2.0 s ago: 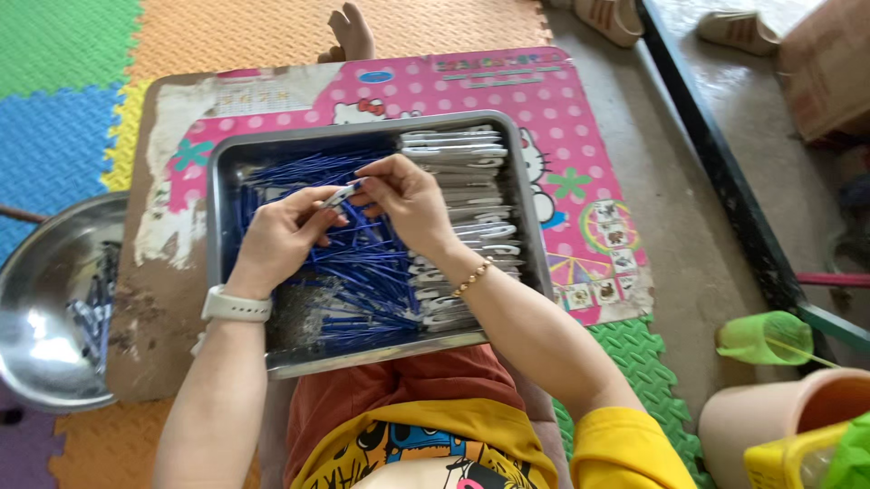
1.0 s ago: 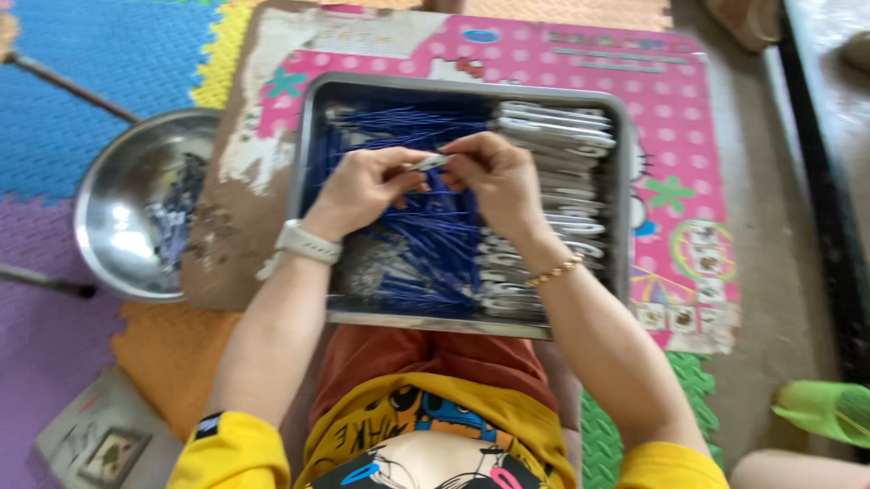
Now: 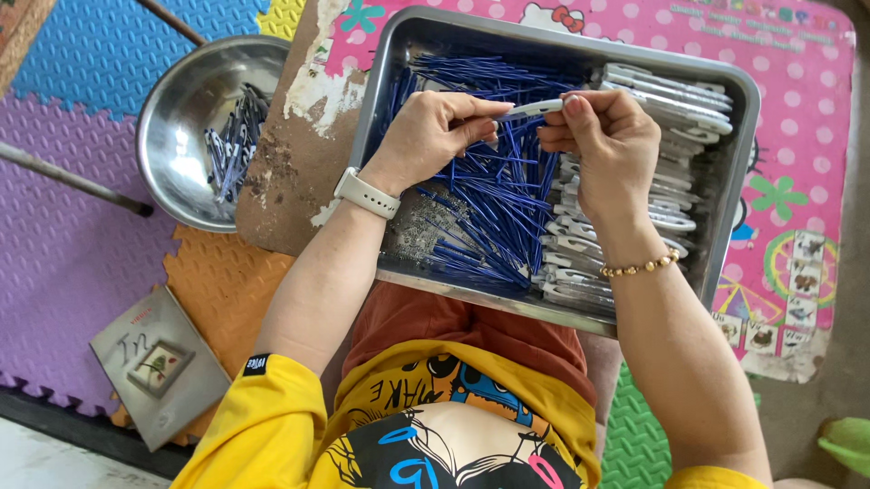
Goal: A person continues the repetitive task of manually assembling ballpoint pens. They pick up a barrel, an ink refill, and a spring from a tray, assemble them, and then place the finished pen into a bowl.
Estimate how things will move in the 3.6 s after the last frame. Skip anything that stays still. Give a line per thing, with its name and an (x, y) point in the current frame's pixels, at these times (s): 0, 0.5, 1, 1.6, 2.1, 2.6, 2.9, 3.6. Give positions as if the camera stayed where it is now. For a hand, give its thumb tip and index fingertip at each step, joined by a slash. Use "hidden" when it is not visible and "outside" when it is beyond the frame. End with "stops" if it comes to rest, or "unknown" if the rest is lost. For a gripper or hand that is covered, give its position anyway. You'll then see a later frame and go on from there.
white and blue ballpoint pen: (536, 109) (537, 110) (537, 111) (536, 114) (535, 112) (522, 116) stops
left hand: (495, 127)/(510, 106) (497, 129)/(511, 109) (498, 127)/(512, 110) (497, 129)/(512, 111) (498, 126)/(514, 109) (495, 123)/(481, 138) (493, 124)/(474, 141) (501, 114)/(492, 144)
right hand: (569, 98)/(566, 102) (569, 101)/(566, 109) (570, 101)/(569, 109) (570, 101)/(577, 117) (567, 103)/(565, 100) (558, 103)/(556, 115) (550, 105)/(550, 115) (547, 107)/(548, 113)

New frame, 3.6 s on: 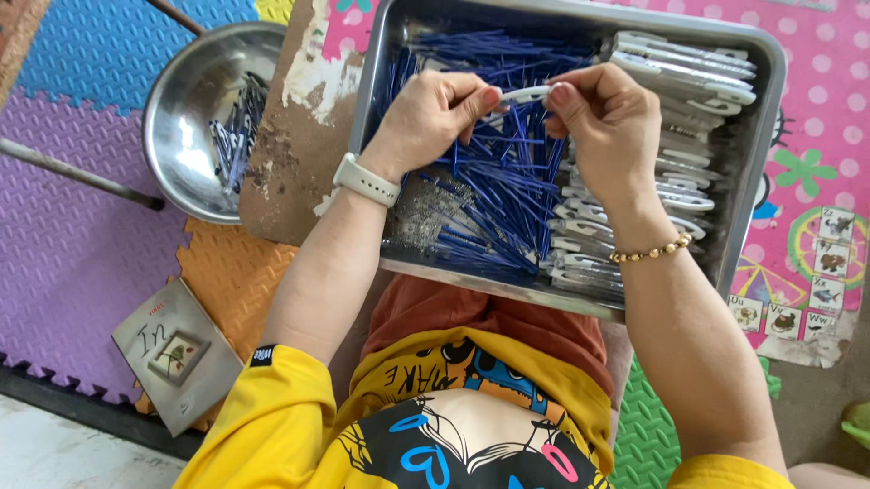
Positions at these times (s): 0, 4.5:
left hand: (502, 92)/(494, 125) (438, 90)/(463, 79)
right hand: (551, 82)/(553, 89) (668, 247)/(676, 234)

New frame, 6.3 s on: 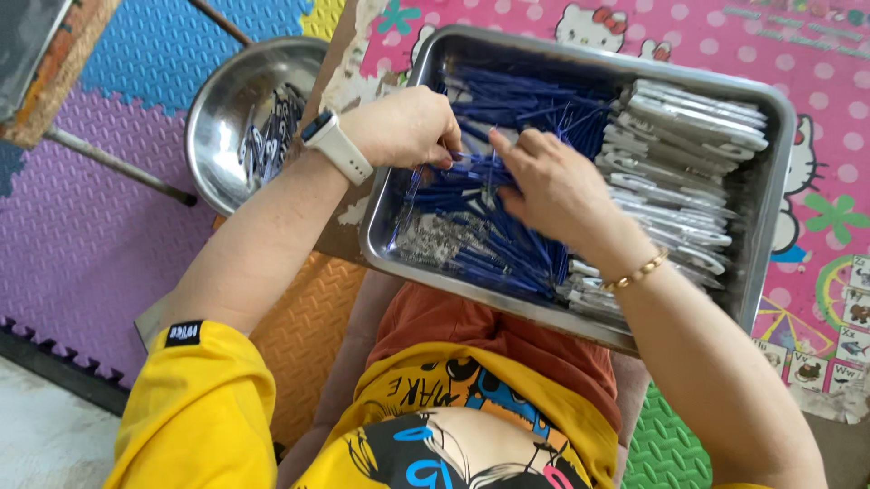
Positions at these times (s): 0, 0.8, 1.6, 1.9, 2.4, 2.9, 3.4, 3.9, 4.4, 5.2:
bunch of blue ink refills: (473, 163) (524, 107) hidden hidden hidden hidden hidden hidden hidden hidden
bunch of blue ink refills: hidden hidden (470, 155) (483, 162) (528, 137) (528, 140) (539, 135) (533, 139) hidden hidden
left hand: (450, 162)/(454, 155) (501, 104)/(510, 98) (448, 172)/(445, 147) (462, 175)/(455, 160) (444, 171)/(447, 173) (483, 181)/(476, 177) (528, 134)/(527, 116) (514, 147)/(497, 136) (434, 204)/(438, 170) (434, 207)/(444, 178)
right hand: (497, 193)/(492, 128) (528, 132)/(537, 94) (492, 191)/(486, 148) (500, 184)/(498, 159) (522, 156)/(548, 169) (515, 163)/(516, 140) (509, 162)/(519, 132) (514, 157)/(517, 129) (536, 124)/(557, 72) (471, 216)/(474, 181)

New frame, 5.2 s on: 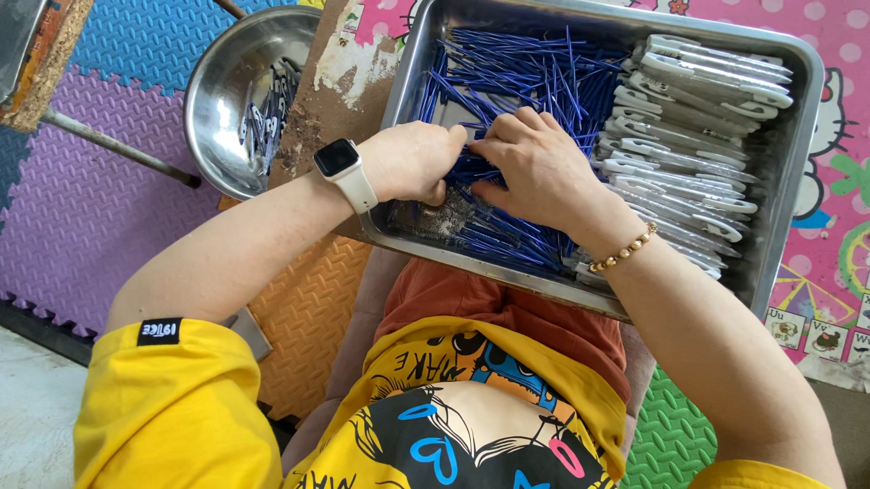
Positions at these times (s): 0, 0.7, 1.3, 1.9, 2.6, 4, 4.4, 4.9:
bunch of blue pen parts: (469, 166) (472, 161) (503, 107) hidden hidden hidden hidden hidden
left hand: (438, 182)/(447, 151) (446, 178)/(447, 155) (478, 108)/(476, 88) (444, 152)/(454, 136) (443, 90)/(443, 96) (421, 196)/(421, 175) (512, 251)/(524, 220) (545, 164)/(542, 156)
right hand: (475, 191)/(477, 154) (482, 184)/(489, 157) (512, 127)/(524, 111) (493, 141)/(496, 125) (496, 148)/(500, 141) (509, 160)/(491, 151) (605, 114)/(610, 110) (601, 173)/(623, 160)

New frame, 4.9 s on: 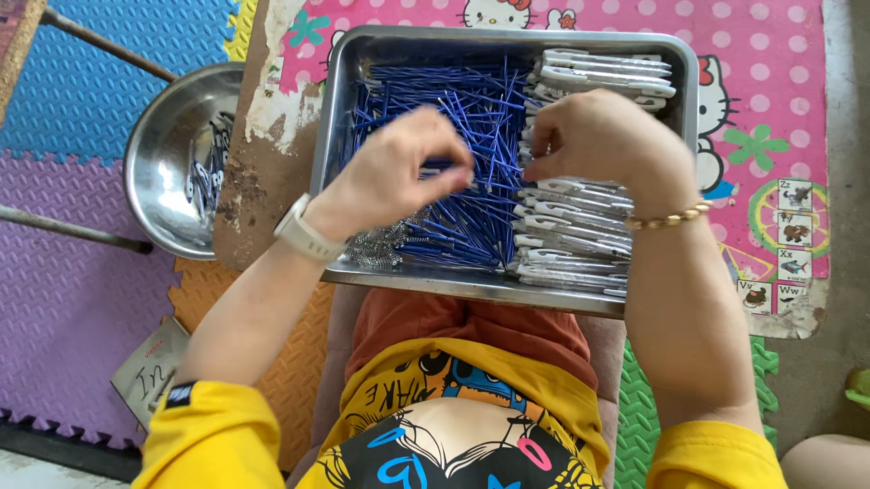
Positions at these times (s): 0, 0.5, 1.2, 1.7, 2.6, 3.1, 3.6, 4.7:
white pen barrel: hidden (498, 98) (425, 57) (428, 51) (453, 83) (457, 86) (458, 89) (451, 78)
small metal spring: hidden hidden hidden (419, 185) (499, 74) (496, 80) hidden hidden
left hand: (471, 177)/(467, 171) (482, 127)/(483, 70) (422, 76)/(418, 70) (416, 73)/(419, 66) (442, 94)/(447, 83) (443, 97)/(447, 85) (448, 101)/(452, 86) (440, 93)/(442, 81)
right hand: (529, 176)/(546, 162) (500, 81)/(521, 78) (403, 213)/(393, 197) (427, 184)/(430, 184) (520, 76)/(521, 82) (510, 80)/(510, 82) (494, 86)/(483, 69) (533, 40)/outside

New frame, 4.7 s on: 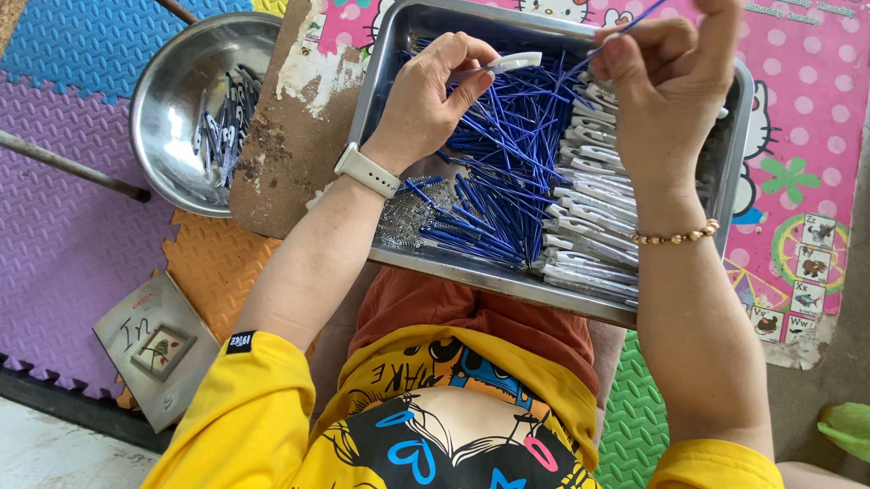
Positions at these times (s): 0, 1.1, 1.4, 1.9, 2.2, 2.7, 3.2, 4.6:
white pen barrel: (508, 62) (503, 73) (500, 67) (499, 67) (491, 55) (489, 53) (505, 71) (515, 83)
blue ink refill: (616, 35) (590, 36) (579, 36) hidden hidden hidden hidden hidden
blue pen plunger: hidden hidden hidden hidden hidden (455, 151) (547, 67) (547, 77)
left hand: (494, 76)/(498, 64) (496, 85)/(500, 74) (494, 78)/(495, 68) (493, 77)/(494, 66) (483, 63)/(484, 58) (483, 63)/(483, 61) (500, 85)/(504, 67) (503, 93)/(514, 76)
right hand: (604, 35)/outside (614, 40)/outside (611, 41)/outside (522, 107)/(543, 38) (464, 182)/(464, 171) (483, 161)/(462, 149) (556, 73)/(553, 58) (549, 71)/(552, 76)

